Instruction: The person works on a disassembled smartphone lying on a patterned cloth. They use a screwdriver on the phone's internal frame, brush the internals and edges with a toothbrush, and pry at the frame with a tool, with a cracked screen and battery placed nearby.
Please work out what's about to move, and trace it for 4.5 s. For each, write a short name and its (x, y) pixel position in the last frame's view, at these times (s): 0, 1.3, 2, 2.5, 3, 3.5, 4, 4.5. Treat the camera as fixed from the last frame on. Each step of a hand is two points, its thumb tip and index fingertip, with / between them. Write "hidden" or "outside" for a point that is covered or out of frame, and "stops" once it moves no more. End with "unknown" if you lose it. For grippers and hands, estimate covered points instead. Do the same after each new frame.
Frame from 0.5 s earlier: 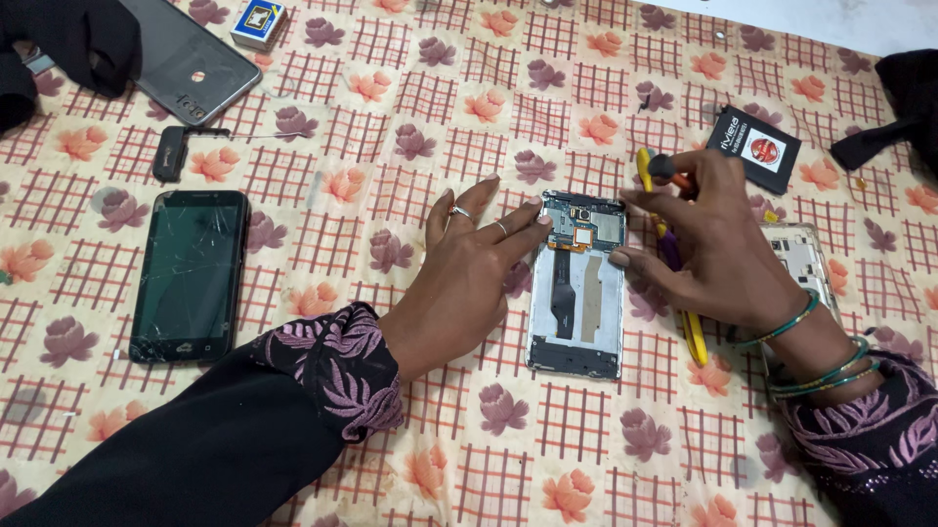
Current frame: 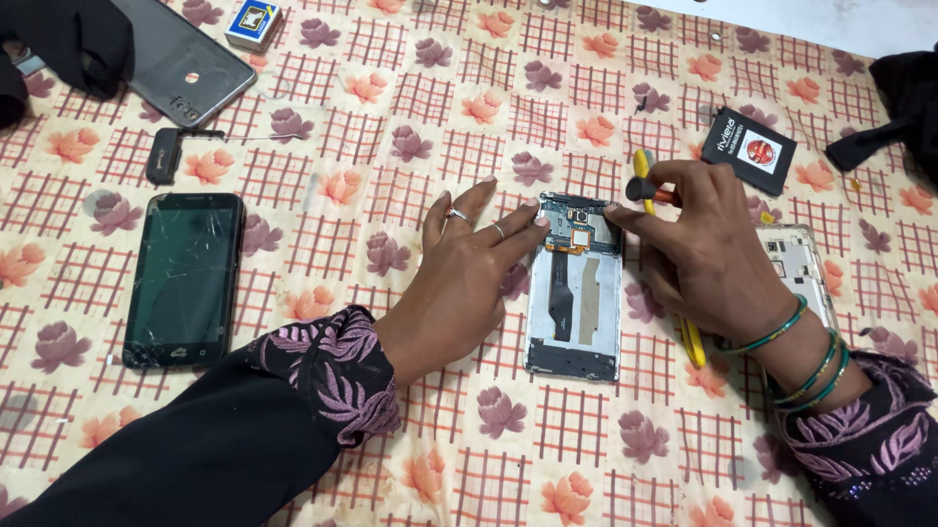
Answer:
orange and black precision screwdriver: (663, 196) (682, 189) (710, 189) (707, 192) (693, 199) (830, 238) (771, 260) (704, 301)
left hand: (501, 280)/(541, 229) (489, 290)/(539, 231) (513, 276)/(539, 228) (516, 273)/(535, 244) (518, 273)/(531, 247) (515, 271)/(533, 243) (489, 260)/(525, 237) (475, 263)/(523, 235)
right hand: (648, 248)/(613, 213) (657, 244)/(628, 219) (671, 257)/(660, 240) (673, 252)/(648, 231) (661, 253)/(639, 225) (803, 253)/(802, 230) (752, 277)/(746, 255) (772, 266)/(779, 250)

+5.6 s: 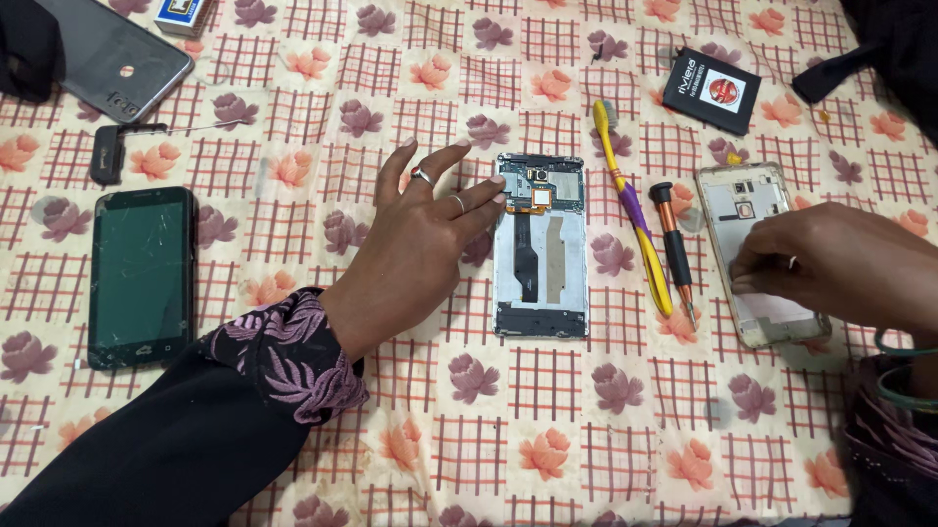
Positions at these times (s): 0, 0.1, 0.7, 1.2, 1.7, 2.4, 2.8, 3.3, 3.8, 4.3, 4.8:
orange and black precision screwdriver: (676, 253) (676, 253) (676, 253) (676, 253) (676, 253) (676, 253) (676, 253) (676, 253) (704, 232) (629, 307) (620, 319)
left hand: (457, 236)/(496, 209) (464, 236)/(498, 209) (467, 245)/(502, 216) (465, 241)/(503, 216) (488, 241)/(511, 215) (495, 244)/(511, 216) (495, 245)/(511, 218) (490, 241)/(510, 213) (491, 245)/(510, 213) (491, 244)/(510, 211) (482, 243)/(508, 212)
right hand: (743, 284)/(746, 275) (753, 280)/(767, 269) (628, 350)/(624, 322) (622, 330)/(617, 300) (595, 352)/(571, 326) (608, 370)/(573, 333) (687, 240)/(696, 216) (706, 218)/(716, 194) (719, 199)/(761, 129) (673, 315)/(680, 233) (659, 327)/(666, 257)

